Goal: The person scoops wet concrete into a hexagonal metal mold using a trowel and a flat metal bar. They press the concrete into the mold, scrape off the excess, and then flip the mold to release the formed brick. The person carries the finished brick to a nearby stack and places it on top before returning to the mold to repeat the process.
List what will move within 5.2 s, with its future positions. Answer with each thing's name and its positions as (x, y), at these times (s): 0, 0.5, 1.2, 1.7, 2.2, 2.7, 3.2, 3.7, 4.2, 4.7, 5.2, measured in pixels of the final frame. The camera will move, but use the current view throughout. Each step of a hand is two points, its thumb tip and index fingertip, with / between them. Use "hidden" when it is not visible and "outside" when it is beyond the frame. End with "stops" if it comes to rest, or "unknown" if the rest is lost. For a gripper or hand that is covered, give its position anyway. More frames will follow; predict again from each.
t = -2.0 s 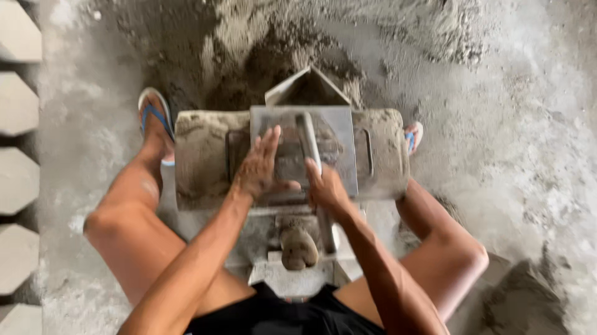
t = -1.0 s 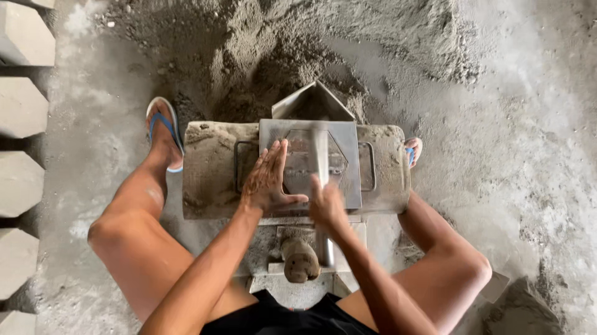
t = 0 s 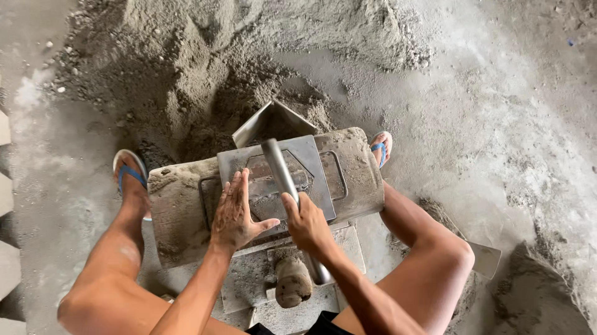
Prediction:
round steel bar: (295, 210) (320, 161) (286, 214) (298, 215) (345, 195) (372, 165) (377, 173) stops
metal mold with side handles: (277, 188) (277, 188) (277, 188) (277, 188) (277, 188) (277, 188) (276, 191) (273, 178) (303, 285) (296, 265) (286, 269)
hexagonal press lid with handle: (276, 185) (276, 185) (276, 185) (276, 185) (276, 185) (276, 185) (276, 189) (274, 177) (303, 285) (306, 305) (304, 288)
left hand: (281, 224)/(246, 172) (279, 224)/(245, 168) (279, 224)/(245, 169) (282, 223)/(247, 168) (321, 188)/(301, 153) (358, 152)/(362, 150) (202, 178)/(211, 185) (202, 167)/(211, 170) (222, 263)/(228, 282) (238, 262)/(245, 274) (228, 261)/(234, 263)
right hand: (284, 196)/(288, 214) (308, 179)/(311, 183) (273, 204)/(279, 222) (285, 200)/(291, 222) (339, 185)/(341, 204) (368, 174)/(381, 167) (326, 149)/(323, 148) (321, 140)/(318, 141) (352, 231)/(348, 231) (345, 239)/(340, 242) (324, 225)/(313, 224)

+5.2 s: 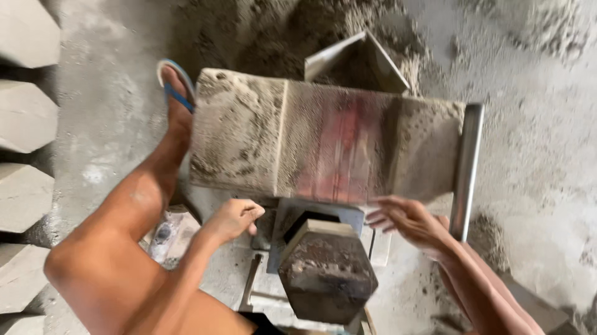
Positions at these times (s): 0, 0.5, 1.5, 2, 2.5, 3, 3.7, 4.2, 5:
hexagonal press lid with handle: (327, 276) (327, 276) (327, 276) (327, 276) (328, 279) (328, 284) (218, 148) (206, 136) (206, 136)
hexagonal concrete brick: (326, 231) (326, 231) (326, 231) (326, 231) (326, 231) (326, 231) (326, 231) (326, 231) (328, 253)
left hand: (259, 210)/(263, 213) (133, 70)/(144, 59) (156, 63)/(159, 51) (240, 106)/(252, 97) (335, 312)/(334, 276) (337, 322)/(335, 283) (222, 139)/(197, 136) (236, 188)/(256, 193) (255, 206)/(295, 199)
right hand: (381, 214)/(366, 206) (241, 144)/(207, 149) (189, 177)/(172, 154) (314, 86)/(328, 60) (357, 300)/(352, 270) (346, 311)/(349, 289) (209, 126)/(201, 122) (346, 180)/(343, 158) (396, 225)/(362, 209)

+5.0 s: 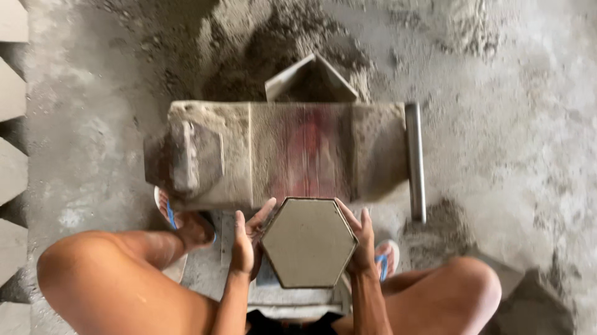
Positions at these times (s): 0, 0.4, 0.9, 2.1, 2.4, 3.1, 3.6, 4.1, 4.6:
hexagonal concrete brick: (309, 243) (150, 37) hidden hidden hidden hidden hidden hidden hidden
left hand: (237, 210)/(273, 199) outside/(73, 1) unknown
right hand: (364, 208)/(335, 200) outside unknown

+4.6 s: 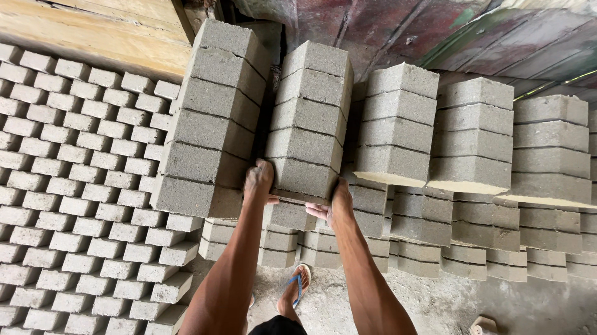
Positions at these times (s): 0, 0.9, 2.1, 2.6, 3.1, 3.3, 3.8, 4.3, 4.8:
hexagonal concrete brick: (304, 179) (315, 203) hidden hidden hidden hidden hidden hidden hidden
black hexagonal base plate: (300, 198) (313, 284) outside outside outside outside outside outside outside
left hand: (272, 197)/(258, 173) (269, 292)/(281, 273) outside outside outside outside outside outside outside
right hand: (338, 177)/(325, 183) (361, 298)/(351, 286) outside outside outside outside outside outside outside

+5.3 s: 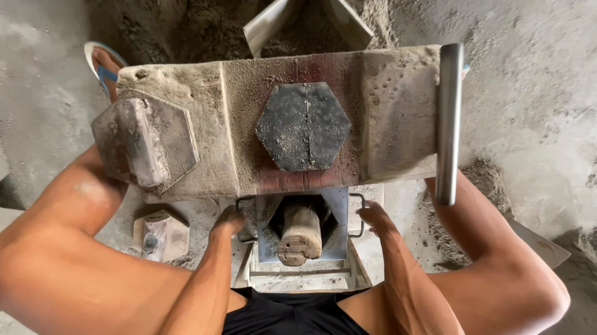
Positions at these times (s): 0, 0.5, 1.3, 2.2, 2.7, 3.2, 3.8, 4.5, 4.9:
metal mold with side handles: (301, 223) (308, 248) (297, 124) (296, 118) stops
double-edged metal scraper plate: (266, 26) (266, 26) (266, 26) outside (222, 21) (250, 0) outside (230, 11) (253, 62)
flat metal scraper plate: (351, 22) (351, 22) (351, 22) outside (349, 5) (329, 6) outside (293, 26) (318, 45)
left hand: (240, 211)/(234, 212) (223, 232)/(221, 234) (193, 116)/(184, 108) outside (222, 25)/(211, 42) (247, 24)/(251, 30) outside (224, 65)/(221, 60) (251, 119)/(245, 103)
right hand: (359, 214)/(362, 204) (391, 225)/(387, 224) (395, 92)/(390, 97) outside (348, 6)/(352, 26) (328, 14)/(329, 22) outside (316, 39)/(299, 44) (357, 100)/(324, 63)

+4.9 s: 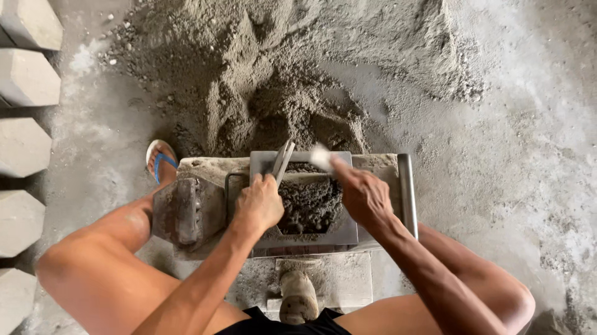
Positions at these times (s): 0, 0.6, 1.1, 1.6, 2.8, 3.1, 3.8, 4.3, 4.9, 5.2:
double-edged metal scraper plate: (281, 166) (305, 174) (267, 100) (265, 114) (288, 156) (286, 173) (315, 137) (310, 94) (280, 131) (280, 131)
flat metal scraper plate: (325, 160) (313, 268) (340, 125) (284, 151) (309, 183) (327, 181) (393, 188) (351, 106) (323, 135) (323, 135)
left hand: (277, 201)/(272, 190) (284, 178)/(303, 169) (257, 117)/(260, 109) (260, 121)/(261, 120) (270, 193)/(275, 172) (288, 209)/(282, 196) (289, 150)/(306, 146) (294, 109)/(299, 107) (264, 124)/(260, 132) (238, 180)/(237, 184)
right hand: (348, 191)/(328, 169) (338, 242)/(337, 249) (358, 133)/(357, 128) (295, 149)/(300, 151) (340, 185)/(318, 177) (337, 217)/(334, 193) (393, 211)/(388, 209) (354, 119)/(356, 120) (362, 135)/(361, 129) (369, 197)/(369, 190)

